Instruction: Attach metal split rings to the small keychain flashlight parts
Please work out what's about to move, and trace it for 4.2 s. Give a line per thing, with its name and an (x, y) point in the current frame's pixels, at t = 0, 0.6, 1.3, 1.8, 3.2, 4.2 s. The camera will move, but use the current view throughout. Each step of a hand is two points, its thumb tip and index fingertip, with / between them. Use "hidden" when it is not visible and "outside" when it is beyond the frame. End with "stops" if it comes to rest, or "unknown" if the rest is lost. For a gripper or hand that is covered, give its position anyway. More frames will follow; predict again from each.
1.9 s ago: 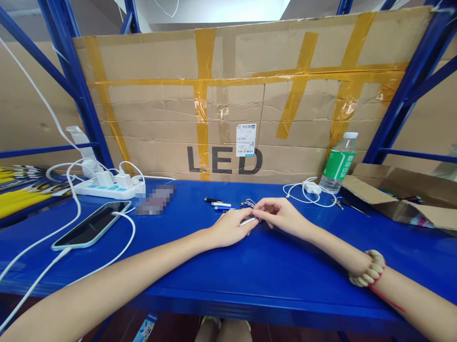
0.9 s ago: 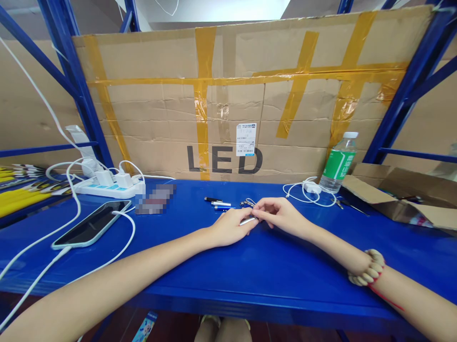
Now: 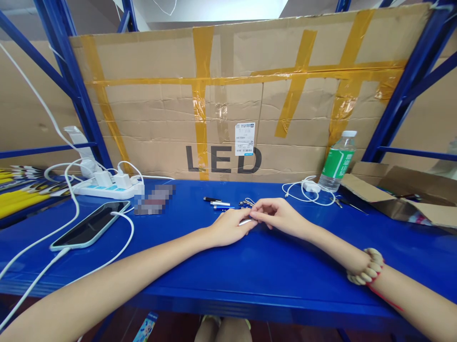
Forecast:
small silver keychain flashlight with ring: (246, 221) (245, 221) (246, 223) (246, 223) (247, 225) (251, 209)
left hand: (256, 221)/(259, 224) (256, 222)/(259, 223) (257, 223)/(260, 222) (257, 224)/(262, 222) (257, 227)/(258, 229) (254, 212)/(256, 221)
right hand: (251, 214)/(250, 217) (251, 215)/(250, 218) (249, 216)/(250, 219) (252, 218)/(251, 220) (251, 225)/(255, 227) (255, 202)/(252, 203)

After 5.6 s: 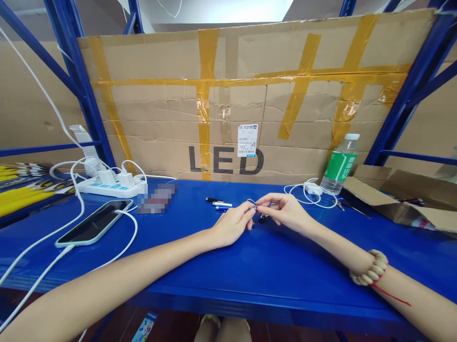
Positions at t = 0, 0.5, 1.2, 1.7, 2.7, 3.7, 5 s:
left hand: (255, 209)/(257, 218) (255, 210)/(257, 210) (255, 209)/(259, 207) (255, 208)/(259, 207) (255, 209)/(260, 208) (255, 210)/(259, 209) (254, 211)/(259, 214)

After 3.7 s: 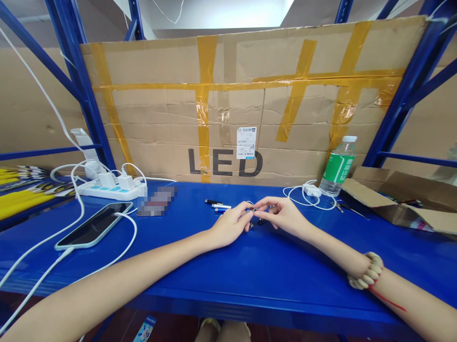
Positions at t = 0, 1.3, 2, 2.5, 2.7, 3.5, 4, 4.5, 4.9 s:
left hand: (253, 212)/(258, 212) (253, 214)/(258, 216) (253, 214)/(258, 217) (253, 214)/(257, 217) (253, 214)/(257, 218) (253, 214)/(258, 214) (254, 215)/(258, 219) (254, 215)/(257, 222) (254, 215)/(256, 223)

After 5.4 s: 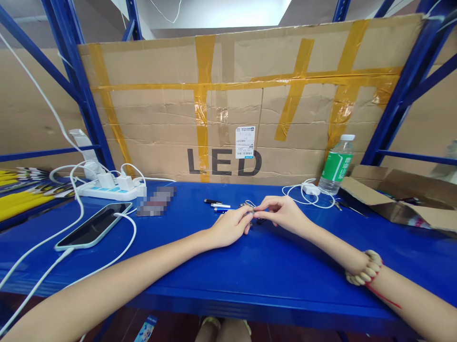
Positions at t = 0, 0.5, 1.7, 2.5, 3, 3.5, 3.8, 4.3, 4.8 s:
small silver keychain flashlight with ring: (251, 213) (251, 213) (250, 216) (250, 213) (250, 214) (247, 218) (245, 219) stops

